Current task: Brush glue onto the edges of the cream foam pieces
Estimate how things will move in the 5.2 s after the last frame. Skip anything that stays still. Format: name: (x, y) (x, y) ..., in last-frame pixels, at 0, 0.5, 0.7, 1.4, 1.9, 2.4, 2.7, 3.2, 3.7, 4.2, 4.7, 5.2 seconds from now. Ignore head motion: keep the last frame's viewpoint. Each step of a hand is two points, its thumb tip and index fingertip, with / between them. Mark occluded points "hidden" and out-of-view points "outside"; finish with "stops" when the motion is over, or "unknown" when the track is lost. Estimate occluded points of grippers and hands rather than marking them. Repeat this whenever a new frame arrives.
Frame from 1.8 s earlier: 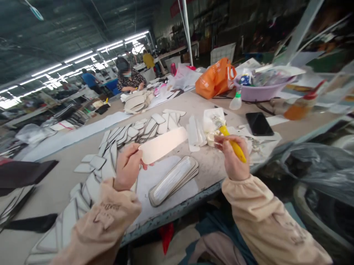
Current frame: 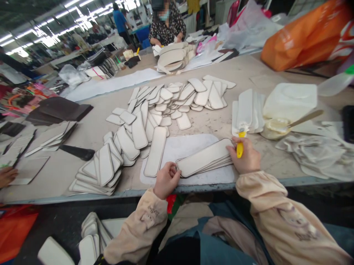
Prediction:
yellow glue brush: (241, 141) (241, 141) (240, 142) (221, 149) (232, 148) (234, 147) (235, 147) (234, 148) (215, 153) (237, 145) (239, 144) (274, 142)
cream foam strip: (205, 157) (205, 157) (201, 158) (200, 160) (200, 158) (203, 158) (199, 159) (208, 155) (204, 156) (212, 155) (218, 149) (219, 159)
dark-edged cream panel: (205, 158) (205, 158) (205, 158) (205, 158) (205, 158) (205, 158) (205, 158) (205, 158) (205, 158) (205, 158) (215, 150) (214, 159)
left hand: (180, 170)/(177, 167) (181, 173)/(180, 164) (181, 174)/(182, 168) (183, 174)/(185, 170) (183, 174)/(184, 170) (184, 170)/(184, 163) (232, 182)/(221, 158) (203, 182)/(201, 163) (199, 182)/(201, 163) (198, 179)/(200, 163) (220, 151)/(216, 148) (228, 147)/(221, 143)
right hand: (229, 147)/(235, 140) (229, 147)/(234, 141) (229, 147)/(233, 141) (218, 155)/(217, 154) (224, 152)/(225, 149) (226, 152)/(228, 148) (227, 152)/(229, 148) (226, 151)/(228, 148) (212, 158)/(211, 156) (230, 150)/(231, 145) (229, 150)/(232, 145) (249, 147)/(265, 141)

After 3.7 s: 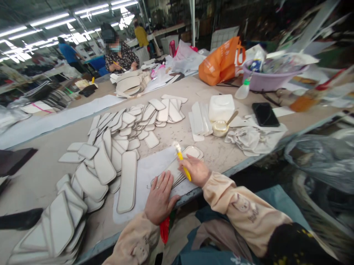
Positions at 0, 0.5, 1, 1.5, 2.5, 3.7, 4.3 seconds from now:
yellow glue brush: (183, 163) (199, 150) (199, 148) (214, 143) (225, 141) (223, 147) (223, 147)
cream foam strip: (175, 169) (181, 165) (186, 158) (181, 169) (207, 191) (206, 189) (205, 190)
dark-edged cream panel: (175, 169) (175, 169) (188, 159) (186, 171) (218, 201) (215, 201) (213, 203)
left hand: (177, 196)/(174, 177) (174, 194)/(173, 177) (188, 159)/(184, 157) (185, 157)/(181, 154) (207, 199)/(206, 195) (218, 224)/(214, 211) (219, 233)/(213, 210)
right hand: (182, 168)/(180, 167) (194, 156)/(194, 151) (194, 156)/(195, 151) (200, 152)/(209, 144) (209, 146)/(220, 140) (205, 159)/(217, 145) (206, 161)/(219, 146)

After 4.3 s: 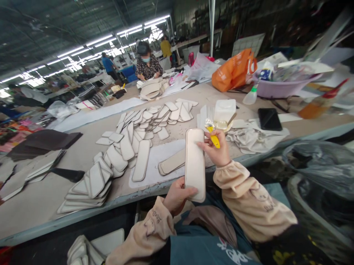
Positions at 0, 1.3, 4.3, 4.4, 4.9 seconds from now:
yellow glue brush: (213, 135) (203, 143) (203, 149) (203, 148) (178, 159)
cream foam strip: (195, 165) (187, 165) hidden hidden hidden
dark-edged cream panel: (195, 166) (187, 166) hidden hidden hidden
left hand: (199, 191)/(200, 182) (187, 159)/(189, 157) (89, 239)/(87, 240) (111, 217)/(110, 213) (169, 174)/(162, 156)
right hand: (198, 144)/(211, 136) (190, 153)/(200, 144) (201, 147)/(202, 147) (201, 147)/(200, 147) (178, 157)/(176, 159)

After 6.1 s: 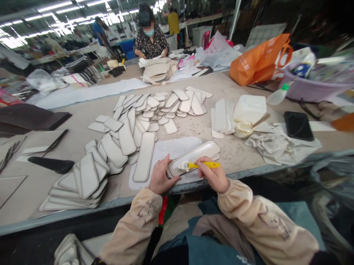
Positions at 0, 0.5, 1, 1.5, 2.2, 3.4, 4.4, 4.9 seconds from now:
yellow glue brush: (200, 166) (214, 155) (231, 146) (309, 134) (323, 134) (229, 141) (219, 139) (219, 140)
cream foam strip: hidden hidden hidden (229, 121) (224, 124) (198, 158) (193, 158) (194, 158)
left hand: (179, 177)/(169, 154) (177, 176)/(169, 154) (177, 176)/(170, 155) (207, 134)/(204, 130) (223, 125)/(220, 125) (168, 162)/(168, 166) (172, 165)/(170, 170) (173, 165)/(171, 169)
right hand: (199, 162)/(196, 166) (213, 152)/(211, 157) (231, 143)/(226, 146) (320, 130)/(304, 131) (336, 130)/(318, 130) (219, 143)/(225, 140) (212, 145)/(213, 141) (212, 145)/(213, 141)

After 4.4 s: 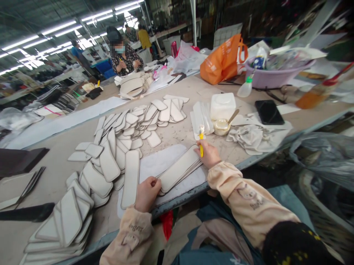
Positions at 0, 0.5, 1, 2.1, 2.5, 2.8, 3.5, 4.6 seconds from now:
yellow glue brush: (201, 142) (201, 142) (201, 144) (201, 147) (200, 147) (201, 146) (204, 145) (199, 152)
left hand: (160, 180)/(159, 186) (161, 180)/(160, 184) (162, 181)/(159, 184) (163, 181)/(159, 184) (168, 190)/(165, 180) (206, 188)/(192, 168) (175, 202)/(173, 183) (179, 164)/(178, 161)
right hand: (196, 150)/(197, 145) (197, 149)/(196, 145) (196, 149)/(197, 145) (194, 154)/(196, 149) (194, 155)/(196, 149) (195, 155)/(196, 148) (196, 152)/(198, 146) (185, 163)/(196, 155)

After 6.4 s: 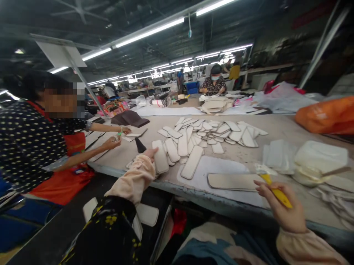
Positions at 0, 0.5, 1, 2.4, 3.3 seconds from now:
yellow glue brush: (275, 189) (256, 186) (229, 177) (249, 182) (338, 191)
left hand: (161, 146)/(162, 148) (194, 173)/(191, 160) (213, 187)/(212, 168) (214, 187)/(215, 169) (222, 177)/(221, 166)
right hand: (262, 190)/(269, 189) (260, 182)/(252, 183) (230, 174)/(226, 178) (249, 178)/(246, 182) (344, 187)/(328, 184)

